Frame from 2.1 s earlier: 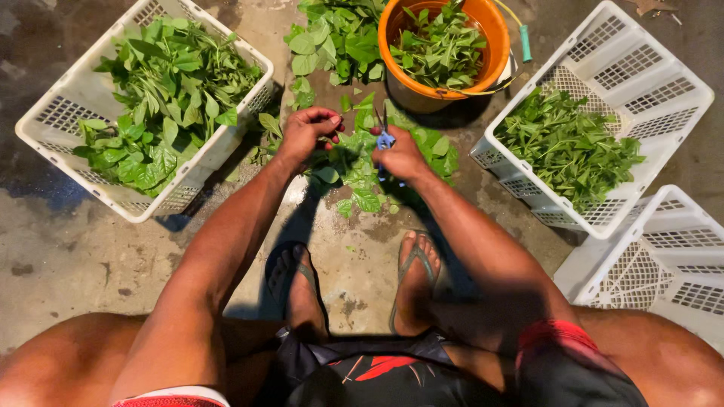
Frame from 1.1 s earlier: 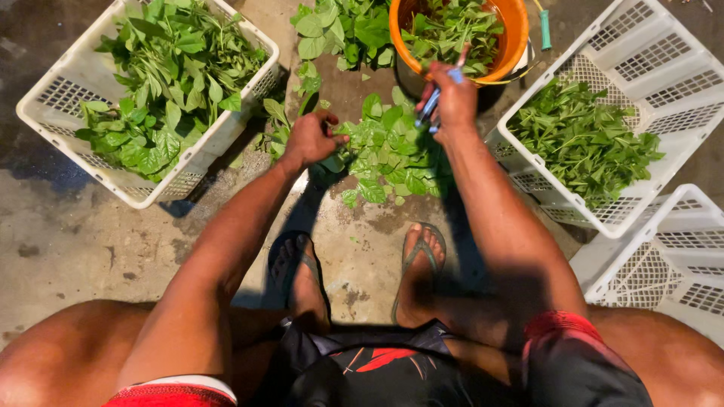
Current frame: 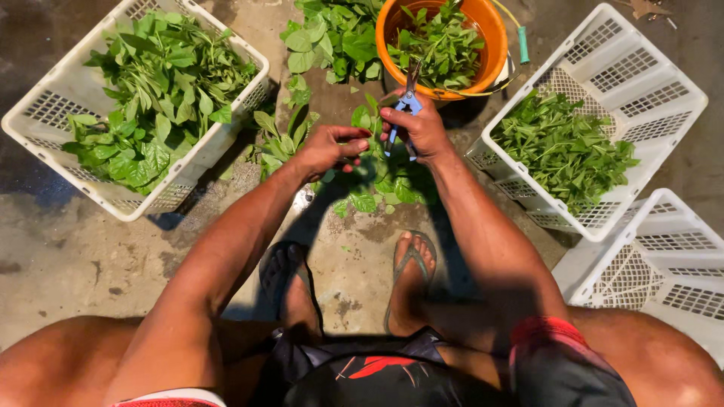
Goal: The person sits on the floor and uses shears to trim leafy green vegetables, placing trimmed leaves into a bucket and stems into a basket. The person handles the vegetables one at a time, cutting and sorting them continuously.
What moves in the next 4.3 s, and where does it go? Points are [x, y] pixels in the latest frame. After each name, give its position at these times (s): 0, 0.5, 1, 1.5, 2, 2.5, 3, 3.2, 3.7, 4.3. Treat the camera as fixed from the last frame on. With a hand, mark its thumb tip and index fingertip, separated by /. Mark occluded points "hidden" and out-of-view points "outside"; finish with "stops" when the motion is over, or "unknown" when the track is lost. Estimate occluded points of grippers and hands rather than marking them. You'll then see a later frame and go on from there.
blue-handled shears: [408, 101] [404, 110] [367, 133] [388, 136] [400, 125] [466, 82] [414, 115] [407, 117] [401, 122] [396, 128]
leafy green sprig: [369, 122] [361, 108] [352, 111] [358, 127] [364, 140] [443, 61] hidden hidden hidden hidden
left hand: [364, 144]/[368, 137] [348, 125]/[347, 120] [332, 122]/[333, 115] [345, 145]/[344, 141] [349, 153]/[349, 149] [297, 154]/[287, 151] [293, 164]/[278, 163] [293, 166]/[280, 162] [289, 155]/[284, 157] [299, 160]/[296, 173]
right hand: [384, 111]/[388, 105] [384, 128]/[382, 105] [358, 155]/[364, 139] [386, 159]/[384, 137] [383, 139]/[381, 130] [447, 67]/[451, 70] [392, 115]/[396, 112] [384, 119]/[387, 116] [380, 126]/[382, 123] [377, 135]/[380, 129]

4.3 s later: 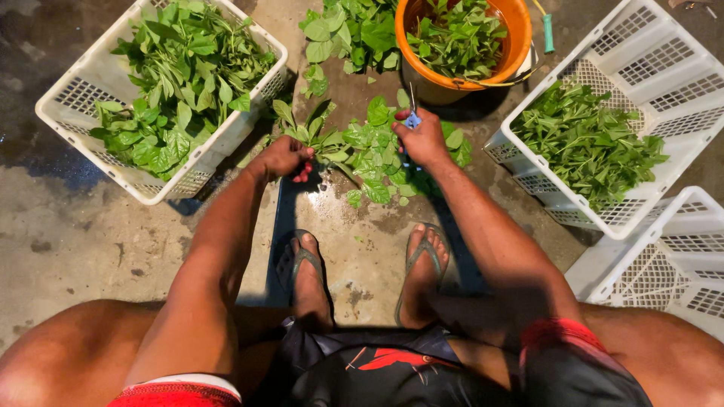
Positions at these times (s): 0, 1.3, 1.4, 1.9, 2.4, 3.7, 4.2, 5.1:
blue-handled shears: [413, 119] [391, 127] [397, 125] [397, 132] [403, 126] [397, 138] [398, 134] [487, 65]
leafy green sprig: [328, 153] [357, 103] [362, 104] [373, 122] [377, 133] [370, 139] [369, 139] [465, 43]
left hand: [314, 150]/[310, 163] [349, 116]/[352, 116] [348, 117]/[351, 118] [354, 129]/[355, 131] [357, 132]/[360, 137] [348, 133]/[352, 141] [350, 137]/[352, 147] [300, 126]/[294, 134]
right hand: [393, 126]/[396, 120] [380, 146]/[386, 138] [391, 147]/[396, 141] [401, 156]/[401, 144] [399, 151]/[397, 129] [403, 156]/[394, 136] [408, 153]/[402, 142] [466, 56]/[463, 55]

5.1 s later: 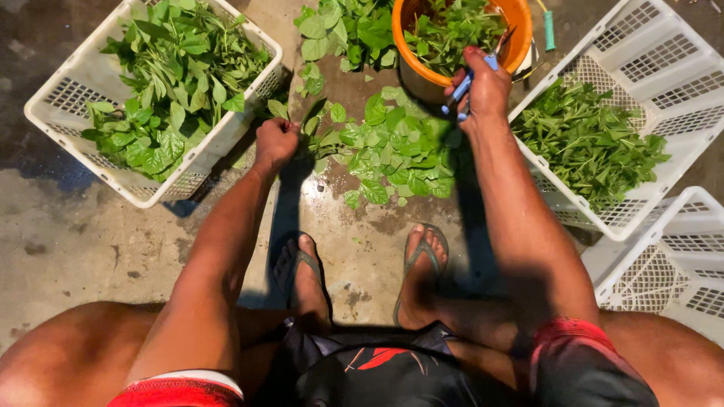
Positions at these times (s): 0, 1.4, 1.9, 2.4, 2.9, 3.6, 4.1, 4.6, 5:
blue-handled shears: [488, 63] [386, 138] [388, 131] [402, 129] [412, 136] [410, 127] [445, 75] [418, 104] [372, 143]
small leafy sprig: hidden [345, 104] [369, 120] [373, 125] [374, 131] [373, 134] [413, 80] hidden hidden
small leafy sprig: hidden hidden hidden hidden hidden hidden hidden [318, 141] [345, 103]
left hand: [298, 125]/[292, 133] [335, 115]/[336, 111] [355, 125]/[355, 119] [355, 129]/[357, 123] [355, 133]/[358, 127] [355, 137]/[355, 131] [308, 126]/[299, 125] [306, 146]/[301, 146] [334, 117]/[333, 115]
right hand: [467, 54]/[463, 53] [378, 153]/[380, 140] [387, 147]/[393, 132] [404, 150]/[401, 133] [415, 162]/[410, 147] [391, 142]/[393, 129] [423, 76]/[421, 75] [397, 106]/[397, 103] [362, 160]/[365, 145]

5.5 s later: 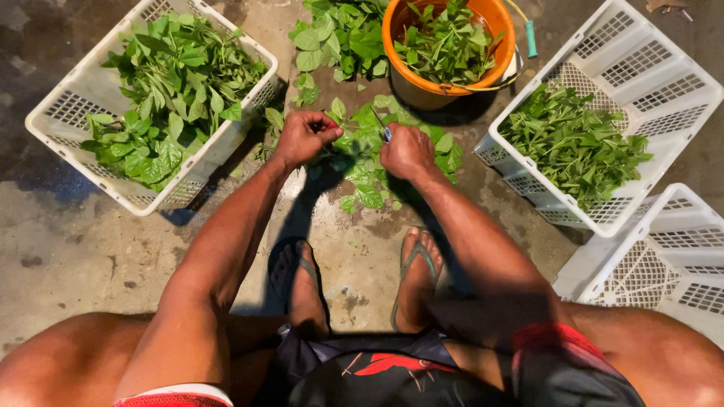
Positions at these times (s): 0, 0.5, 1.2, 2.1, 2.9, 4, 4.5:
blue-handled shears: [386, 133] [385, 124] [405, 116] [372, 144] [384, 127] [388, 134] [372, 137]
small leafy sprig: [348, 122] [356, 141] [382, 123] hidden hidden hidden hidden
small leafy sprig: hidden hidden hidden [353, 124] [357, 139] hidden hidden
small leafy sprig: hidden hidden hidden hidden hidden [326, 128] [357, 109]
left hand: [340, 133]/[337, 132] [347, 154]/[343, 156] [349, 143]/[343, 143] [341, 133]/[336, 127] [344, 151]/[346, 143] [310, 141]/[311, 138] [340, 119]/[338, 114]
right hand: [384, 147]/[388, 136] [362, 134]/[364, 131] [382, 123]/[387, 122] [362, 167]/[360, 150] [364, 134]/[365, 135] [377, 144]/[377, 133] [361, 153]/[362, 137]

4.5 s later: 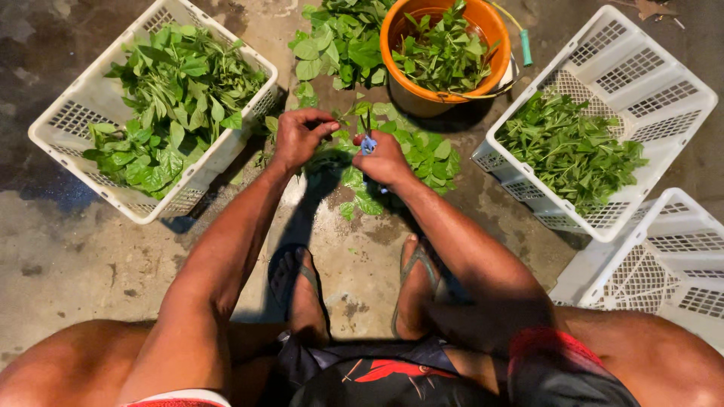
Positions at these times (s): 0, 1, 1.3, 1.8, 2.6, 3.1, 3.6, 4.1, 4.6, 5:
blue-handled shears: [368, 144] [388, 133] [387, 124] [428, 109] [377, 147] [351, 155] [367, 143] [369, 147] [376, 143] [386, 153]
small leafy sprig: [353, 116] [352, 142] [359, 141] hidden hidden hidden hidden hidden hidden hidden
leafy green sprig: hidden hidden hidden [298, 159] [315, 110] [334, 100] [344, 113] [348, 112] [356, 139] [347, 153]
left hand: [336, 126]/[334, 121] [338, 151]/[340, 145] [337, 154]/[337, 146] [295, 179]/[285, 175] [299, 122]/[303, 125] [319, 115]/[321, 108] [331, 126]/[335, 118] [336, 133]/[341, 133] [336, 154]/[334, 162] [336, 168]/[336, 174]
right hand: [357, 159]/[358, 144] [376, 144]/[374, 134] [367, 131]/[372, 132] [407, 105]/[410, 102] [361, 160]/[366, 151] [336, 171]/[340, 158] [354, 158]/[358, 153] [359, 168]/[368, 153] [386, 164]/[376, 142] [391, 167]/[382, 152]

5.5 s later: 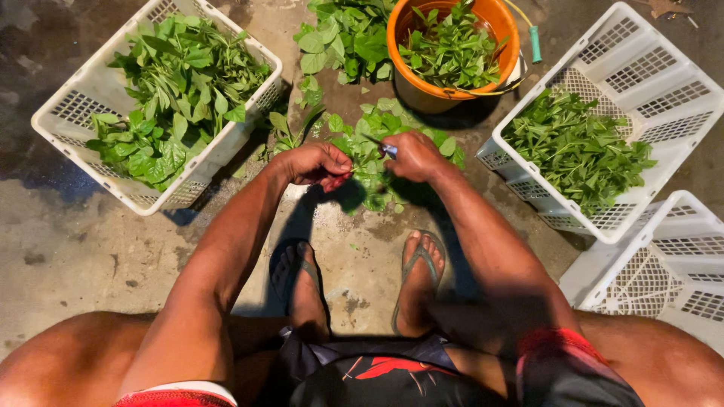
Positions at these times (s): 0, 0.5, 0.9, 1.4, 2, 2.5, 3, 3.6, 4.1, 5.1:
blue-handled shears: [388, 148] [381, 148] [376, 153] [385, 151] [445, 103] [374, 163] [379, 136] [384, 139] [386, 141] [409, 121]
large-leaved green sprig: hidden hidden hidden [292, 136] [294, 140] [299, 107] [362, 89] [378, 103] [370, 92] [369, 120]
left hand: [348, 169]/[344, 177] [354, 160]/[350, 167] [357, 162]/[355, 168] [345, 161]/[346, 169] [288, 151]/[274, 168] [303, 142]/[302, 142] [345, 121]/[342, 116] [356, 130]/[353, 123] [342, 123]/[339, 119] [341, 135]/[342, 131]
right hand: [390, 165]/[387, 154] [371, 166]/[367, 150] [363, 171]/[368, 161] [371, 165]/[371, 161] [422, 95]/[424, 96] [378, 174]/[373, 170] [367, 147]/[375, 142] [374, 154]/[381, 145] [379, 159]/[385, 150] [409, 137]/[413, 123]

